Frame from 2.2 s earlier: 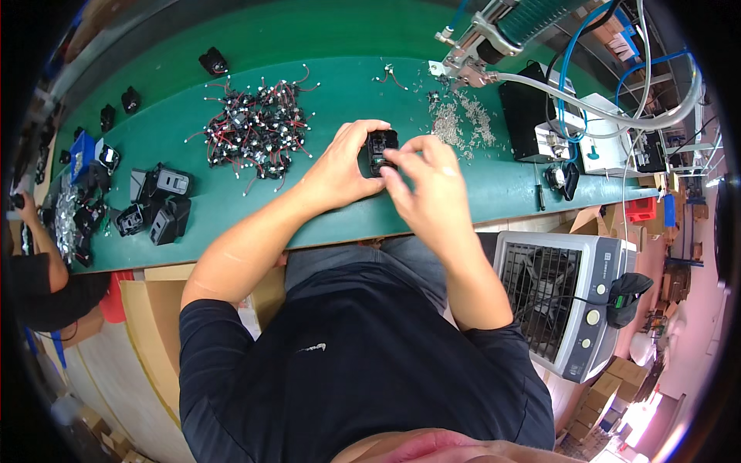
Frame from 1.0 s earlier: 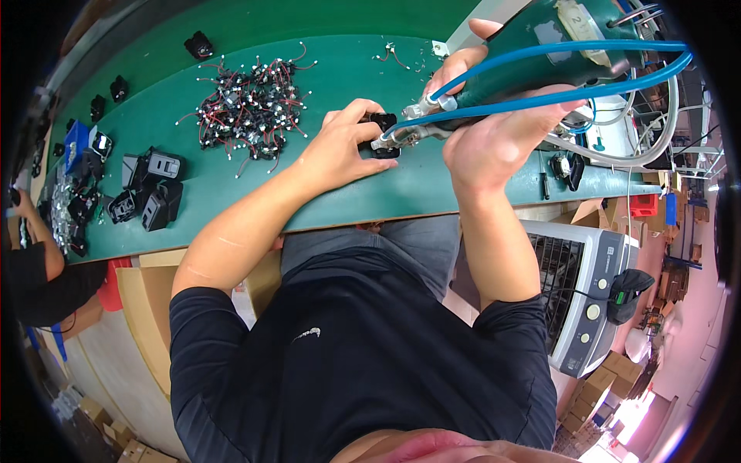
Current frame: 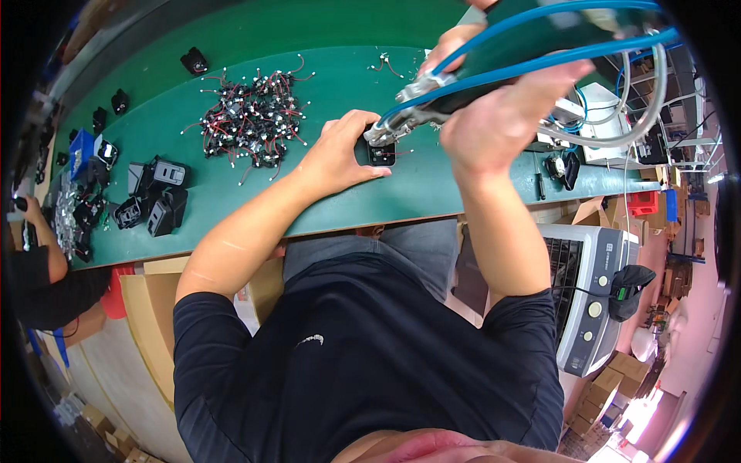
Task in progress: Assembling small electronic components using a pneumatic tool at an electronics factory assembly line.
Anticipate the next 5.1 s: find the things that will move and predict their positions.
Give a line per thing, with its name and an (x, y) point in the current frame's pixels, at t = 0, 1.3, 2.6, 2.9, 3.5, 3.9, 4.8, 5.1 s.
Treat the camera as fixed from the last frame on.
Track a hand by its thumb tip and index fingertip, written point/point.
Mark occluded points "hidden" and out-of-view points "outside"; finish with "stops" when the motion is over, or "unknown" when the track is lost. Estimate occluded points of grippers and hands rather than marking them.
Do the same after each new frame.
green pneumatic screwdriver: (515, 49) (553, 38) outside stops
black plastic housing: (381, 145) (375, 139) (242, 46) stops
black plastic housing: (170, 172) (170, 172) (170, 172) (179, 173) (195, 189) (262, 160) (372, 123) (380, 122)
small circuit board with wires: hidden hidden hidden hidden (299, 137) (350, 138) (408, 169) (409, 176)
left hand: (385, 173)/(380, 119) (379, 165)/(377, 104) (194, 196)/(155, 179) (197, 176)/(163, 152) (210, 196)/(192, 148) (231, 161)/(260, 121) (385, 149)/(384, 95) (382, 138)/(385, 97)
right hand: (572, 85)/(466, 12) (620, 41)/outside (280, 152)/(280, 129) (285, 144)/(287, 119) (289, 149)/(302, 129) (337, 148)/(350, 129) (418, 173)/(411, 166) (418, 182)/(418, 176)

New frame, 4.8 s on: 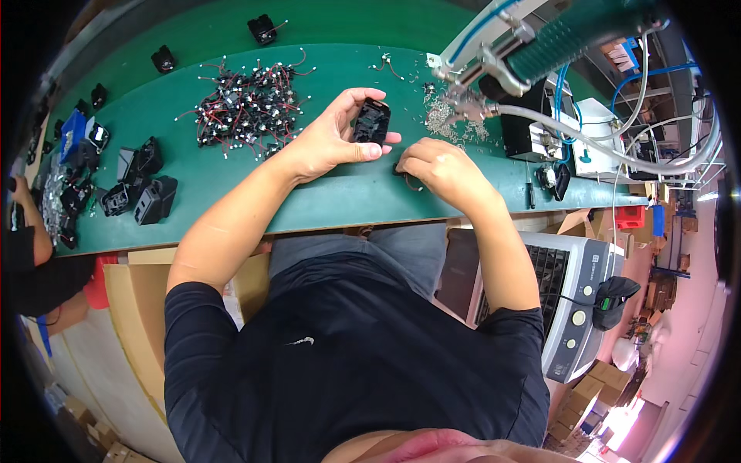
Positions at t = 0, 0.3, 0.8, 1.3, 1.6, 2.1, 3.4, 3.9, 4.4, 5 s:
green pneumatic screwdriver: (553, 46) (553, 46) (553, 46) (553, 46) (553, 46) (553, 46) (516, 80) (512, 78) (533, 66) (496, 64)
black plastic housing: (372, 123) (379, 122) (379, 156) (376, 146) (381, 143) (375, 143) (377, 142) (375, 142) (376, 144) (373, 148)
small circuit board with wires: (402, 171) (403, 179) (390, 172) (388, 161) (383, 157) (373, 154) hidden hidden hidden hidden
left hand: (382, 150)/(384, 96) (380, 138)/(385, 98) (376, 124)/(394, 143) (376, 166)/(396, 120) (382, 172)/(392, 117) (380, 168)/(393, 115) (386, 176)/(374, 147) (386, 173)/(372, 149) (383, 173)/(383, 121) (381, 177)/(381, 127)
right hand: (412, 176)/(406, 168) (411, 185)/(412, 179) (402, 180)/(399, 169) (397, 170)/(394, 157) (389, 166)/(387, 155) (399, 155)/(401, 138) (586, 158)/(477, 37) (579, 138)/(468, 43) (650, 112)/outside (552, 106)/(437, 37)

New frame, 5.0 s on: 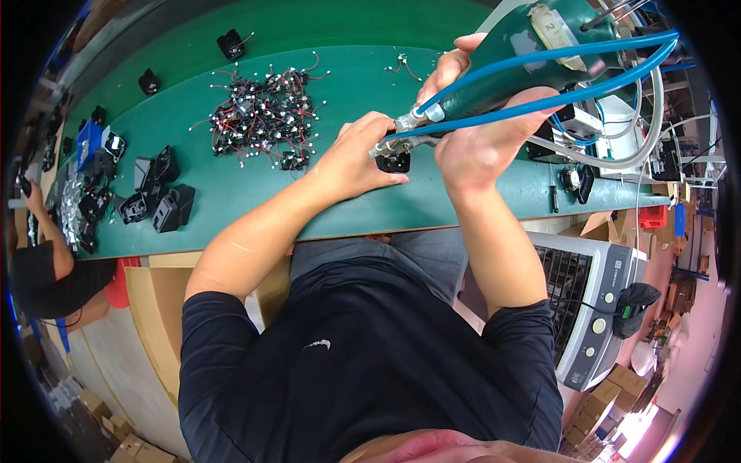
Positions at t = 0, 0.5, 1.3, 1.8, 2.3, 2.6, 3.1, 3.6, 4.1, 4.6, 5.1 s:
green pneumatic screwdriver: (515, 64) (619, 61) (513, 16) stops
black plastic housing: (393, 153) (376, 95) (260, 40) stops
black plastic housing: (167, 213) (167, 213) (172, 214) (175, 214) (173, 205) (167, 218) (327, 161) (372, 170) (369, 167) (360, 131) (374, 140)
small circuit board with wires: hidden hidden hidden (299, 121) (388, 163) (391, 166) (387, 164) (392, 181) (386, 181) (417, 184) (424, 189)
left hand: (401, 182)/(400, 130) (384, 120)/(375, 65) (170, 175)/(161, 157) (198, 212)/(164, 188) (185, 204)/(162, 190) (181, 222)/(157, 198) (312, 144)/(338, 123) (387, 161)/(394, 150) (384, 161)/(389, 147) (355, 113)/(378, 108) (370, 144)/(387, 122)

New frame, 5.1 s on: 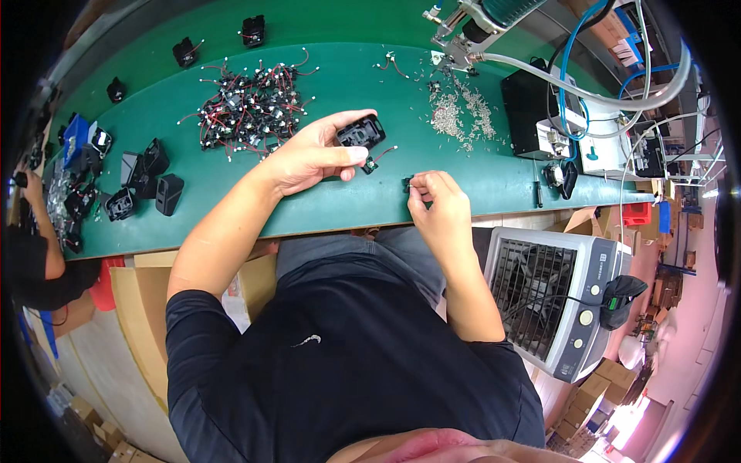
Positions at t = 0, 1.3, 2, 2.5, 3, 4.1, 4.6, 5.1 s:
green pneumatic screwdriver: (500, 14) (500, 14) (500, 14) (500, 14) outside (560, 81) (566, 84) (558, 84)
black plastic housing: (361, 134) (376, 148) (371, 134) (369, 125) (368, 129) (384, 140) stops
small circuit board with wires: (410, 184) (381, 163) (375, 146) (371, 136) (367, 138) hidden hidden hidden
left hand: (358, 139)/(373, 118) (369, 169)/(388, 122) (379, 157)/(384, 106) (380, 159)/(385, 97) (373, 159)/(373, 103) (389, 172)/(378, 148) stops
right hand: (413, 191)/(415, 185) (391, 170)/(396, 164) (380, 155)/(381, 142) (438, 134)/(464, 94) outside (630, 143)/(518, 30) (631, 166)/(520, 31) (626, 156)/(513, 35)

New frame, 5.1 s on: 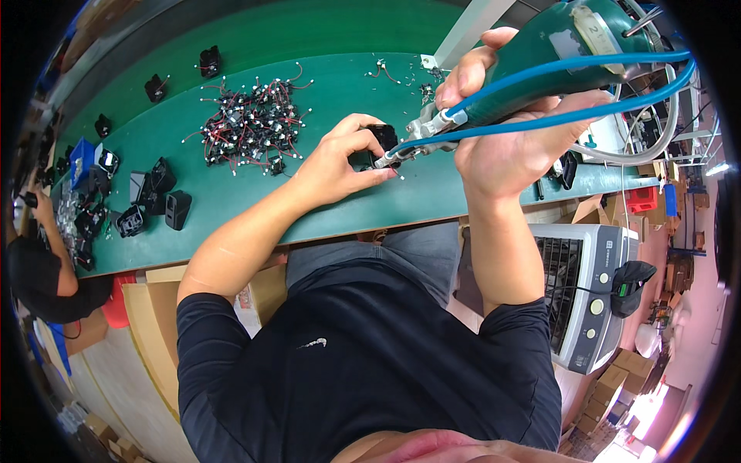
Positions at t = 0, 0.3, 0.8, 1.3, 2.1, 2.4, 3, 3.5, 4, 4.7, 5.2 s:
green pneumatic screwdriver: (535, 72) (566, 67) (528, 54) (509, 69) (539, 52) outside stops
black plastic housing: (381, 147) (383, 142) (385, 150) (385, 156) (336, 87) (278, 35) (250, 55) stops
black plastic housing: (130, 222) (130, 222) (130, 222) (130, 222) (130, 222) (130, 222) (130, 222) (130, 222) (300, 135) (371, 130) (377, 137)
small circuit board with wires: hidden hidden hidden hidden (370, 171) (370, 171) (366, 167) (377, 185) (376, 183) (379, 153) (379, 152)
left hand: (389, 176)/(379, 155) (387, 173)/(382, 143) (391, 179)/(390, 120) (391, 185)/(390, 122) (314, 68)/(352, 79) (282, 48)/(269, 13) (148, 162)/(141, 141) (196, 202)/(183, 180) (289, 120)/(303, 87) (376, 167)/(367, 107) (381, 167)/(372, 113)
right hand: (615, 135)/(488, 30) (676, 111)/outside (623, 107)/(483, 9) (585, 118)/(453, 34) (605, 44)/(533, 4) (400, 166)/(401, 160) (375, 172)/(375, 167) (387, 181)/(386, 179) (386, 185)/(390, 182) (389, 165)/(394, 159) (386, 161)/(393, 154)

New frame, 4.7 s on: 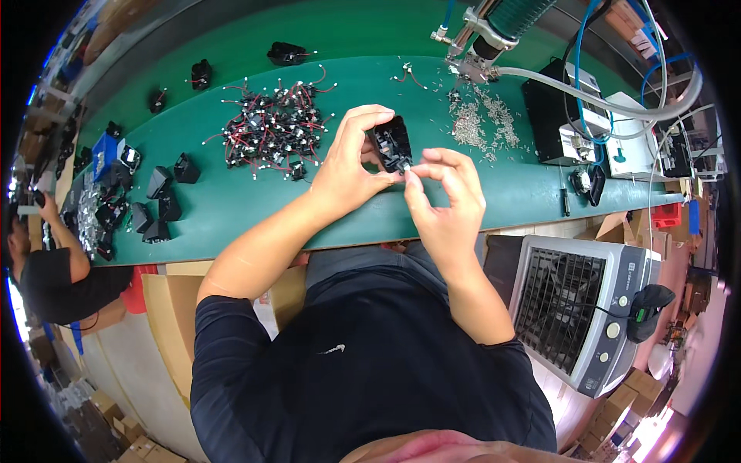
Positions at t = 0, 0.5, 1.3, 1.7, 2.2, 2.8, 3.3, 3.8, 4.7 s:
green pneumatic screwdriver: (512, 19) (512, 19) (512, 19) (515, 19) (521, 72) (532, 76) (521, 82) (567, 73) (538, 59)
black plastic housing: (391, 144) (397, 152) (397, 152) (395, 156) (401, 163) stops
left hand: (398, 177)/(390, 115) (404, 177)/(395, 122) (393, 172)/(399, 125) (403, 181)/(396, 125) (404, 189)/(400, 162) (405, 190)/(399, 164) (406, 190)/(401, 164) (402, 188)/(402, 143) (405, 190)/(405, 132)
right hand: (412, 177)/(417, 171) (409, 172)/(416, 166) (399, 172)/(404, 158) (593, 2)/outside (628, 66)/(516, 11) (608, 135)/(476, 40) (590, 138)/(464, 52) (685, 127)/outside (625, 112)/(476, 12)

